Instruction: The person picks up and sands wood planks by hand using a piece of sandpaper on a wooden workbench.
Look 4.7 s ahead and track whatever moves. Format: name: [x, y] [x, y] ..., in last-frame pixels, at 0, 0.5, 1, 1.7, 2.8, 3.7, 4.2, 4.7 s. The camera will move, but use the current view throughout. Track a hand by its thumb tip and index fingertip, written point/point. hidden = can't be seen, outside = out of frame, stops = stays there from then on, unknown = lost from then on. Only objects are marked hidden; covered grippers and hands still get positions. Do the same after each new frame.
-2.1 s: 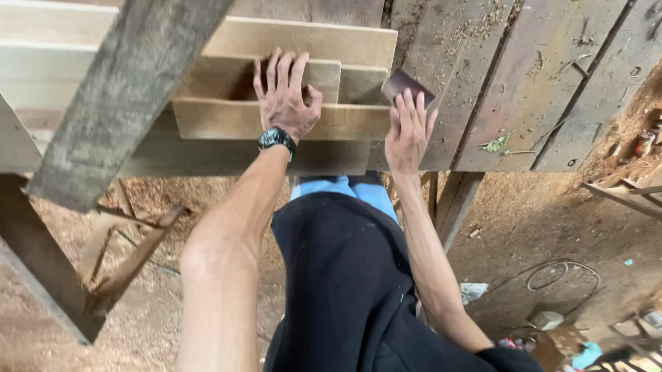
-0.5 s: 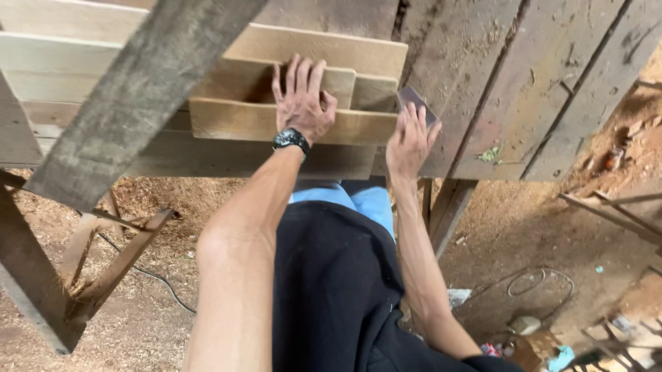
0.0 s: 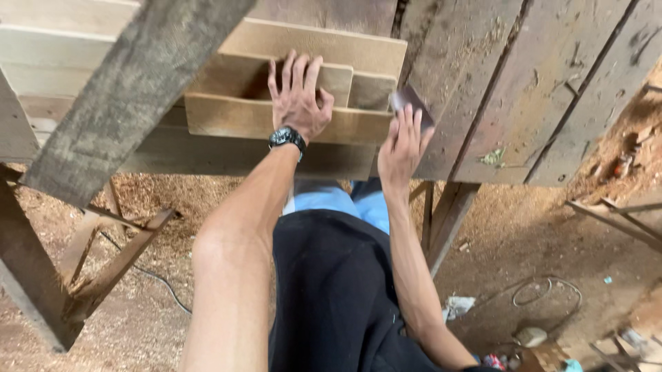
dark folded sandpaper: [411, 106] [413, 98] [409, 95] [438, 83] [414, 94] [408, 102] [408, 92] [407, 98]
short light wood plank: [301, 121] [296, 116] [293, 109] [310, 104] [315, 116] [315, 120] [318, 114] [317, 115]
left hand: [320, 91]/[316, 55] [320, 90]/[316, 54] [318, 82]/[313, 45] [338, 69]/[333, 39] [336, 95]/[338, 63] stops
right hand: [396, 115]/[401, 102] [393, 110]/[398, 98] [392, 114]/[397, 100] [428, 102]/[434, 88] [396, 111]/[403, 95] [396, 120]/[397, 107] [394, 108]/[395, 98] [394, 113]/[395, 103]

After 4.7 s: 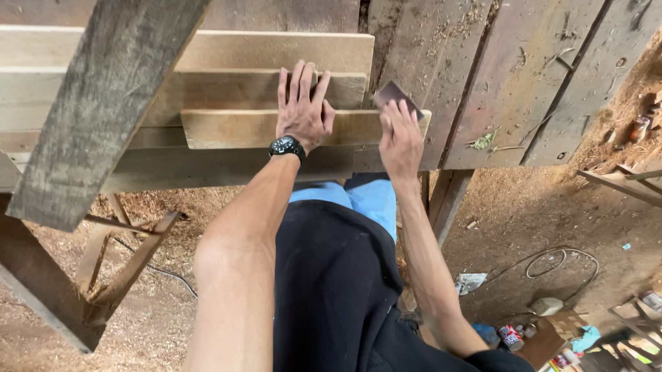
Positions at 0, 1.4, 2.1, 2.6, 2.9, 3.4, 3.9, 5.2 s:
dark folded sandpaper: [396, 101] [396, 97] [454, 89] [459, 64] [409, 64] [396, 93] [393, 98] [390, 95]
left hand: [325, 107]/[325, 73] [322, 108]/[322, 73] [316, 96]/[321, 70] [316, 91]/[322, 65] [313, 90]/[307, 57] [314, 95]/[308, 61] [311, 95]/[308, 62] [315, 95]/[311, 56]
right hand: [383, 118]/[385, 108] [381, 109]/[384, 100] [463, 101]/[443, 111] [481, 73]/[474, 60] [405, 81]/[406, 75] [389, 112]/[388, 94] [380, 118]/[384, 98] [379, 125]/[387, 102]

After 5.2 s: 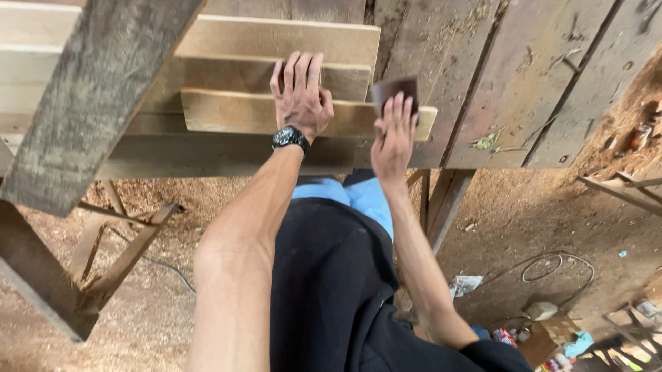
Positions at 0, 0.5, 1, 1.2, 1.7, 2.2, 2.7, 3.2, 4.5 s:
dark folded sandpaper: [395, 96] [393, 97] [391, 88] [391, 101] [398, 88] [392, 92] [388, 104] [399, 92] [457, 73]
right hand: [383, 125]/[391, 102] [382, 124]/[391, 101] [383, 117]/[389, 101] [381, 113]/[388, 96] [382, 101]/[387, 94] [389, 104]/[394, 96] [379, 119]/[386, 106] [387, 102]/[396, 89] [456, 79]/[463, 84]

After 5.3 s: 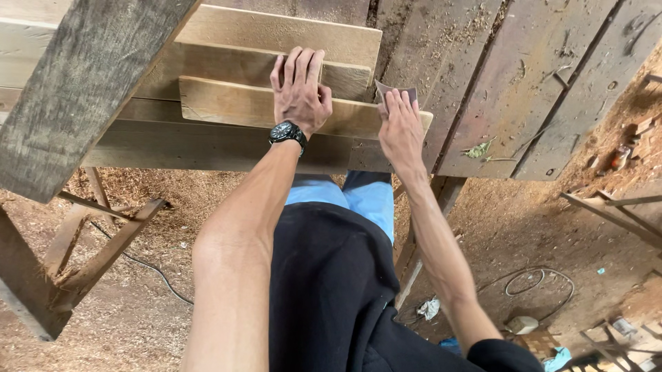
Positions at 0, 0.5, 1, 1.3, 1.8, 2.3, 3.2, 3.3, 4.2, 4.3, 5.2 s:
dark folded sandpaper: [396, 97] [396, 101] [393, 101] [396, 106] [396, 94] [397, 89] [389, 102] [380, 97] [392, 73] [394, 75] [385, 92]
short light wood plank: [306, 111] [309, 112] [309, 114] [315, 116] [312, 109] [309, 105] [298, 99] [302, 98] [314, 101] [315, 106] [322, 109]
left hand: [321, 89]/[319, 51] [321, 88]/[320, 51] [323, 89]/[322, 51] [327, 89]/[326, 51] [325, 89]/[324, 52] [326, 86]/[325, 48] [325, 81]/[325, 45] [327, 80]/[328, 42] [316, 61]/[315, 31] [295, 65]/[290, 31] [291, 80]/[286, 47]
right hand: [385, 105]/[390, 90] [382, 114]/[390, 100] [379, 111]/[385, 98] [384, 118]/[388, 105] [384, 101]/[391, 92] [387, 97]/[397, 86] [381, 107]/[389, 92] [383, 107]/[392, 94] [393, 85]/[396, 69] [394, 88]/[396, 71] [368, 115]/[378, 94]

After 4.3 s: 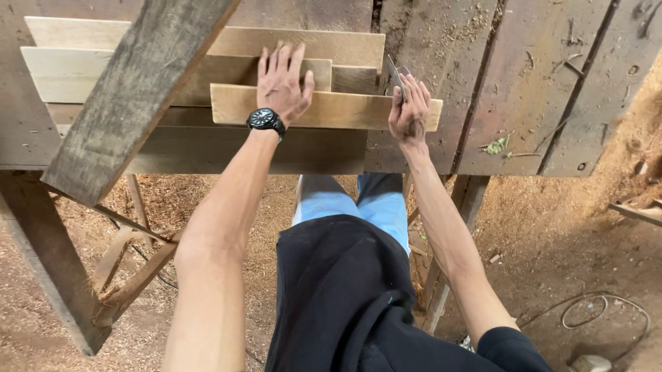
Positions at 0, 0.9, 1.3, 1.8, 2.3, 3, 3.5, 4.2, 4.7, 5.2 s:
dark folded sandpaper: [398, 77] [390, 92] [390, 87] [390, 77] [387, 89] [389, 86] [390, 86] [386, 90] [392, 78] [381, 91]
left hand: [306, 74]/[301, 45] [304, 88]/[298, 60] [303, 86]/[299, 59] [305, 93]/[301, 66] [306, 89]/[301, 62] [304, 87]/[300, 60] stops
right hand: [399, 89]/[401, 75] [375, 114]/[384, 95] [378, 106]/[386, 87] [378, 96]/[386, 79] [375, 110]/[381, 91] [378, 105]/[385, 88] [381, 108]/[386, 94] [377, 112]/[382, 96] [380, 93]/[387, 79] [371, 113]/[376, 97]

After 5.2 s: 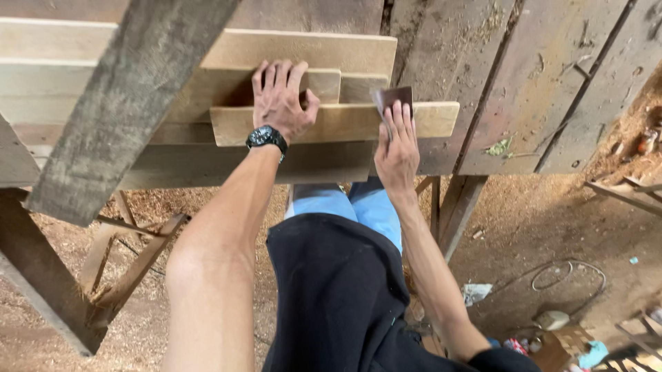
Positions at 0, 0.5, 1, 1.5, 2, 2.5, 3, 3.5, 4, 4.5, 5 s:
dark folded sandpaper: [393, 102] [399, 80] [392, 84] [399, 84] [398, 86] [414, 89] [403, 87] [401, 82] [410, 91] [407, 93] [404, 88]
right hand: [383, 126]/[388, 107] [386, 102]/[395, 82] [380, 108]/[386, 87] [388, 112]/[396, 94] [395, 101]/[402, 86] [409, 105]/[416, 94] [403, 102]/[408, 102] [404, 98]/[407, 110] [413, 107]/[419, 99] [406, 101]/[416, 94] [406, 96]/[416, 111]

